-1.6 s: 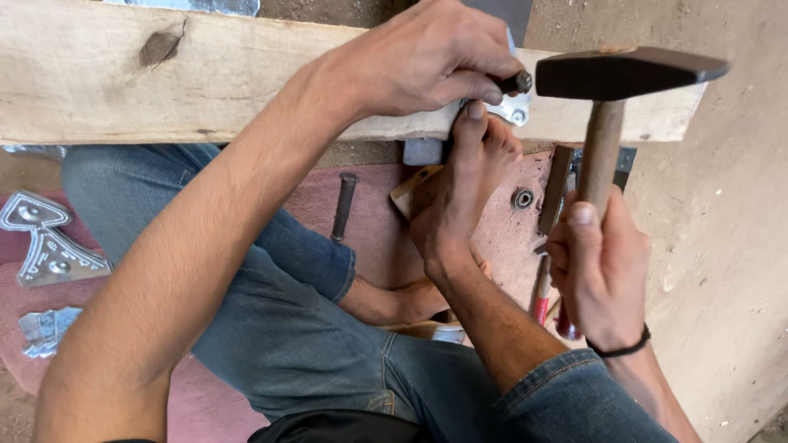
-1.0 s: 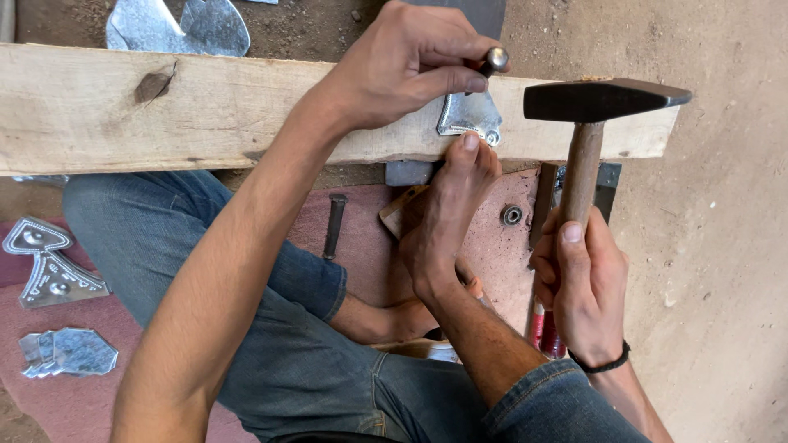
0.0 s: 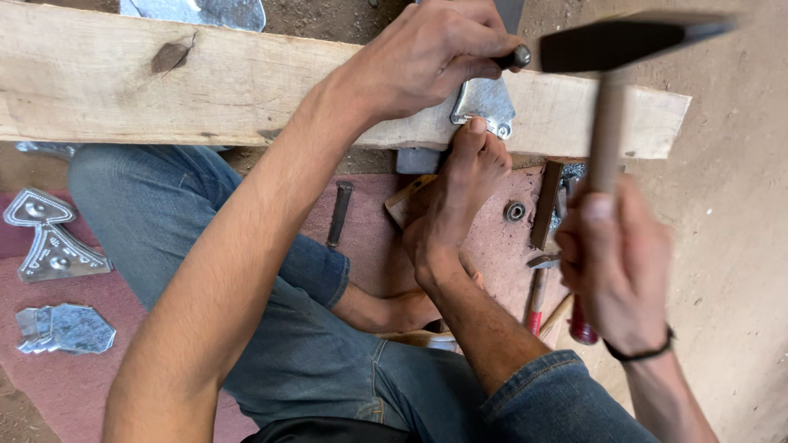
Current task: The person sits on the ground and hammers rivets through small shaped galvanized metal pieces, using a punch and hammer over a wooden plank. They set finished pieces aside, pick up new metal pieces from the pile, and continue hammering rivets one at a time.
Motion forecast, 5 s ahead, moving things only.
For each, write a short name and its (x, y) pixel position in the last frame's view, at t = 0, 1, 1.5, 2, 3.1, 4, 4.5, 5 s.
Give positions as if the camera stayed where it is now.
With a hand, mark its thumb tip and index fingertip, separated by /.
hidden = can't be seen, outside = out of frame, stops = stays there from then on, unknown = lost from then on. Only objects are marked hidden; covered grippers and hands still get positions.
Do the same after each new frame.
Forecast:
steel hammer with red-ended wooden handle: (607, 133) (638, 115) (586, 128) (676, 154) (675, 168) (669, 181) (603, 139) (603, 168)
steel punch: (513, 58) (514, 58) (507, 64) (513, 68) (513, 77) (510, 84) (510, 85) (496, 48)
left hand: (489, 73)/(517, 50) (491, 75)/(520, 53) (496, 79)/(508, 63) (492, 81)/(505, 67) (493, 88)/(503, 74) (491, 95)/(502, 81) (496, 102)/(512, 84) (485, 33)/(501, 23)
right hand: (599, 203)/(576, 217) (611, 193)/(582, 203) (591, 191)/(565, 212) (633, 198)/(597, 205) (625, 202)/(588, 208) (634, 208)/(595, 216) (592, 200)/(572, 218) (597, 223)/(556, 230)

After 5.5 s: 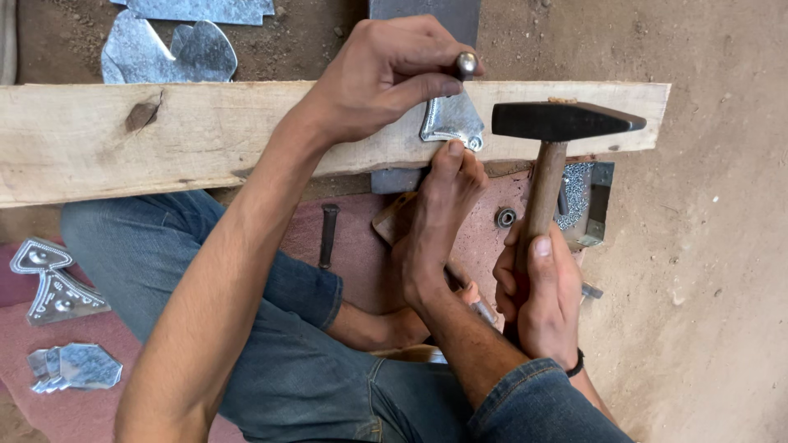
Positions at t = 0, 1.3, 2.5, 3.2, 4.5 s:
steel hammer with red-ended wooden handle: (545, 185) (660, 148) (646, 153) (558, 131) (698, 207)
steel punch: (463, 66) (470, 60) (478, 69) stops
left hand: (457, 88)/(475, 66) (451, 73)/(470, 45) (461, 80)/(475, 67) (466, 91)/(475, 76) (456, 85)/(479, 61)
right hand: (548, 236)/(511, 243) (613, 190)/(571, 198) (605, 191)/(571, 194) (581, 193)/(552, 212) (657, 219)/(591, 242)

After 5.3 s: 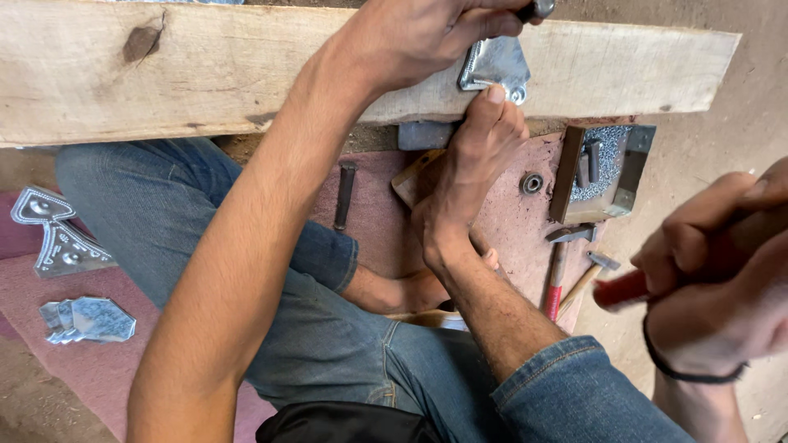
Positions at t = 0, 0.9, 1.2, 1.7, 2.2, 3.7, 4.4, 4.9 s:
steel hammer with red-ended wooden handle: (751, 240) (662, 137) (655, 148) (635, 151) (612, 161) (761, 259) (723, 167) (618, 112)
steel punch: (533, 10) hidden hidden (402, 47) outside (502, 35) (506, 35) (508, 37)
triangular embossed metal piece: (496, 64) (498, 68) (462, 54) (442, 69) (448, 79) (441, 97) stops
left hand: (510, 25)/(527, 7) (505, 41)/outside (450, 19)/outside (409, 78)/(382, 42) (452, 41)/(440, 10) (481, 44)/(511, 19) (481, 47)/(499, 31) (481, 52)/(497, 34)
right hand: (718, 207)/(645, 222) (643, 211)/(591, 214) (637, 215)/(586, 219) (618, 219)/(572, 222) (599, 223)/(557, 226) (762, 266)/(683, 223) (658, 197)/(614, 191) (604, 184)/(582, 193)

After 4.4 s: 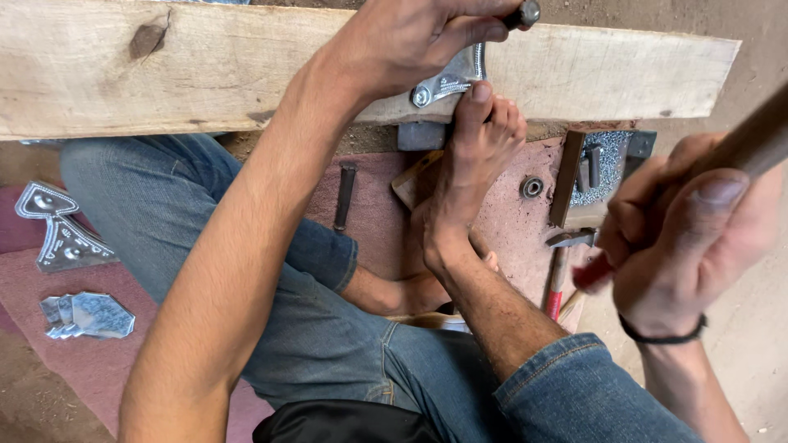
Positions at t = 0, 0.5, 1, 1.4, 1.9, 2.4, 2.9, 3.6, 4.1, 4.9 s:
steel hammer with red-ended wooden handle: (754, 141) (639, 90) (700, 101) (617, 99) (605, 114) (742, 129) (611, 96) (604, 111) (539, 140) (538, 152)
steel punch: (521, 16) (523, 19) (522, 24) (522, 28) (514, 12) (516, 19) (516, 22) outside outside (489, 14)
right hand: (684, 174)/(633, 173) (625, 164)/(599, 178) (652, 164)/(614, 176) (615, 164)/(590, 186) (601, 176)/(567, 193) (677, 184)/(620, 187) (627, 160)/(589, 180) (587, 173)/(561, 191) (528, 178)/(526, 196) (511, 227)/(505, 233)

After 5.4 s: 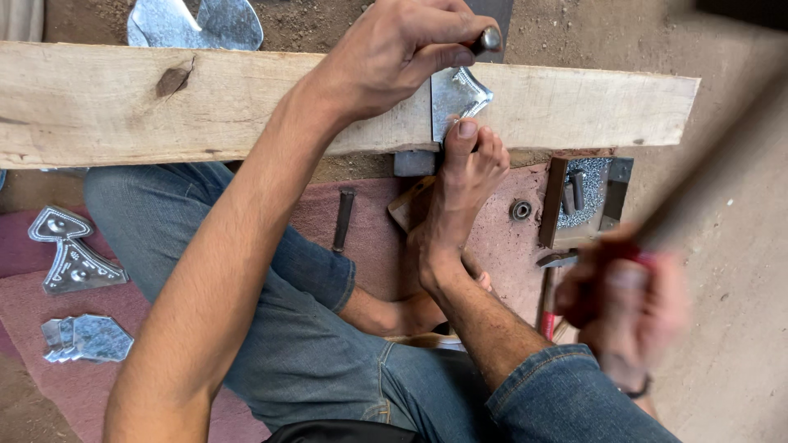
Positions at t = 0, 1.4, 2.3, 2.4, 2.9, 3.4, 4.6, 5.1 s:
steel hammer with red-ended wooden handle: (714, 154) (718, 162) (589, 135) (590, 137) (571, 143) (557, 185) (771, 321) (568, 236)
steel punch: (484, 43) (487, 41) (445, 36) (466, 80) (463, 101) (474, 103) (472, 103) (438, 68)
left hand: (466, 60)/(491, 36) (468, 58)/(488, 28) (450, 61)/(465, 32) (460, 93)/(480, 63) (452, 113)/(472, 88) (456, 110)/(477, 87) (456, 110)/(473, 88) (428, 106)/(443, 83)
right hand: (462, 151)/(480, 133) (640, 254)/(601, 240) (558, 238)/(533, 244) (558, 236)/(533, 242) (531, 199)/(513, 210) (437, 157)/(458, 130) (432, 165)/(453, 113) (444, 138)/(445, 142)

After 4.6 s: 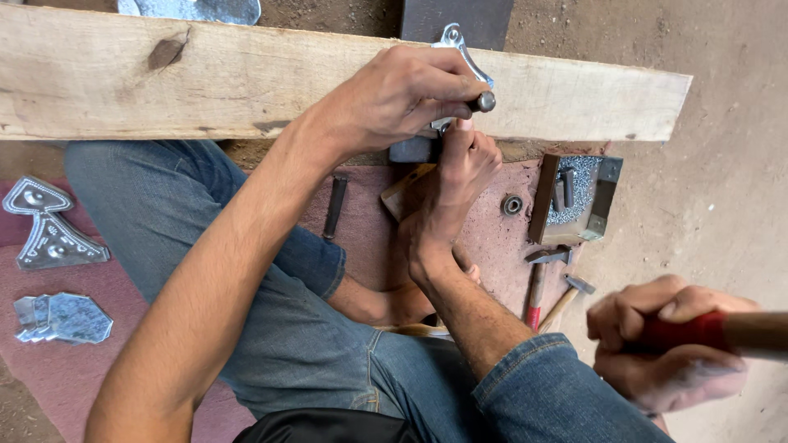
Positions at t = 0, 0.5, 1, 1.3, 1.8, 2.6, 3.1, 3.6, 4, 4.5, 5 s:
steel hammer with red-ended wooden handle: (757, 335) (567, 240) (509, 226) (476, 154) stops
steel punch: (480, 102) (449, 65) (394, 120) (368, 147) (331, 183) stops
triangular embossed metal piece: (458, 64) (458, 64) (458, 64) (468, 52) (428, 6) outside outside outside outside outside outside
wooden mallet: (405, 196) (405, 196) (405, 196) (405, 196) (405, 196) outside outside outside (524, 26) outside outside
left hand: (466, 110)/(485, 89) (439, 106)/(456, 84) (365, 200)/(381, 182) (411, 149)/(439, 80) (375, 13)/outside outside outside outside outside outside outside
right hand: (437, 164)/(462, 113) (450, 136)/(450, 141) (442, 140)/(449, 136) (430, 135)/(451, 101) (419, 110)/(435, 76) (514, 148)/(500, 145) (510, 126)/(488, 133) (505, 137)/(498, 139) (498, 153)/(481, 171) (529, 122)/(500, 123) (510, 103)/(490, 116)

